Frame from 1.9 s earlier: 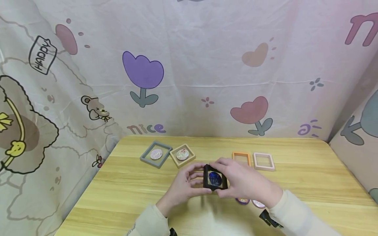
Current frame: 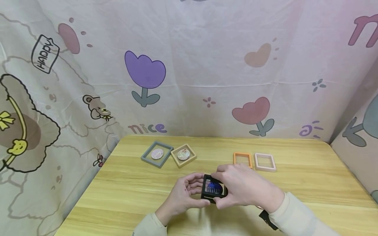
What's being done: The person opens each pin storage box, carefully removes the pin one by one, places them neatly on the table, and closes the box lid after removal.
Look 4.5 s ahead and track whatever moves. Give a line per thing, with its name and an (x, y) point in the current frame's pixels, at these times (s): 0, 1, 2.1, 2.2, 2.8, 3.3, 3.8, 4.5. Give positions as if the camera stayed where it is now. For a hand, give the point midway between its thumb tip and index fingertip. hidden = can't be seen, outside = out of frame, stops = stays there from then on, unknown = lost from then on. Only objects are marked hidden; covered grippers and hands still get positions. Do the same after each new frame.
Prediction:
black pin storage box: (213, 189) (205, 176) (207, 178) (207, 178) (208, 177) stops
dark blue round pin: (214, 188) (205, 176) (207, 178) stops
left hand: (205, 190) (195, 179) (198, 179) stops
right hand: (215, 196) (211, 177) (213, 171) (213, 170) (213, 167) (215, 166) stops

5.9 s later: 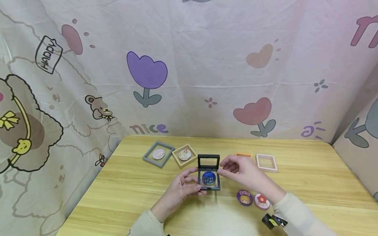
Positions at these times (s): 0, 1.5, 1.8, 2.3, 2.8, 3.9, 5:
black pin storage box: (209, 173) (208, 172) (208, 172) (207, 172) (201, 173) stops
dark blue round pin: (209, 178) (209, 179) (209, 179) (213, 178) (221, 177) (226, 193) (229, 194)
left hand: (197, 179) (198, 180) (197, 180) (196, 179) (190, 178) stops
right hand: (217, 172) (200, 182) (200, 182) (206, 180) (212, 179) (218, 196) (220, 198)

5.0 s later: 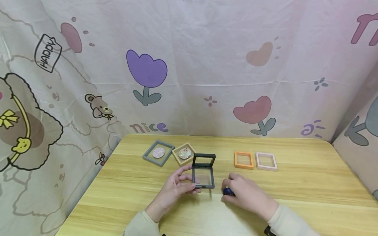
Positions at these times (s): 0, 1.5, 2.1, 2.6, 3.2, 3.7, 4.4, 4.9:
black pin storage box: (203, 172) (212, 179) (212, 180) (211, 180) (210, 182) (208, 181) stops
left hand: (191, 177) (199, 183) (201, 186) (200, 185) (198, 184) (197, 184) (197, 181) (196, 181)
right hand: (220, 196) (218, 164) (216, 167) (215, 167) (211, 173) (208, 179) (208, 183) (206, 183)

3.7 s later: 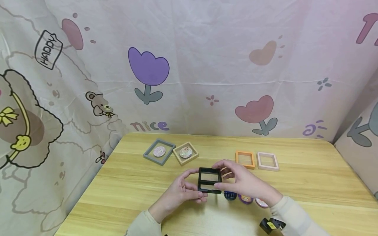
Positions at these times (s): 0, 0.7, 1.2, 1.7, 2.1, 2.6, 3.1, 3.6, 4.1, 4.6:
black pin storage box: (210, 180) (209, 179) (208, 179) (209, 179) (209, 179) (209, 179) (210, 176) (213, 164) (218, 158) (220, 157)
left hand: (198, 184) (198, 180) (197, 181) (198, 181) (198, 181) (198, 181) (198, 177) (194, 174) (187, 171) (180, 168)
right hand: (210, 179) (209, 183) (208, 183) (208, 183) (208, 183) (208, 183) (209, 178) (212, 166) (218, 160) (220, 159)

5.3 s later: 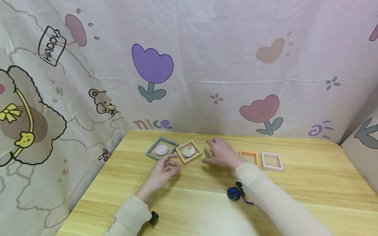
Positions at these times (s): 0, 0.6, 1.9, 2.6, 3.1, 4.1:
beige storage box with cream pin: (189, 152) (188, 152) (188, 153) (192, 154) (195, 154) (197, 167)
right hand: (201, 152) (186, 155) (184, 156) (188, 155) (192, 154) (197, 169)

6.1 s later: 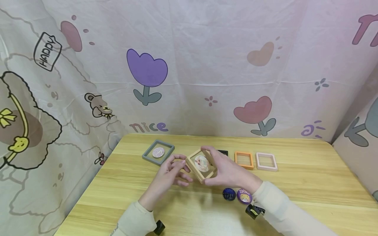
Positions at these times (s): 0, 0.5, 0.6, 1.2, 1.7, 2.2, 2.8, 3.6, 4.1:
beige storage box with cream pin: (201, 164) (200, 164) (200, 164) (199, 169) (203, 179) (202, 171) (199, 160) (198, 162) (196, 169)
left hand: (183, 161) (188, 165) (188, 166) (186, 168) (189, 173) (187, 168) (189, 168) (186, 165) (186, 170)
right hand: (198, 165) (196, 165) (196, 166) (196, 160) (200, 169) (203, 162) (203, 154) (203, 159) (199, 167)

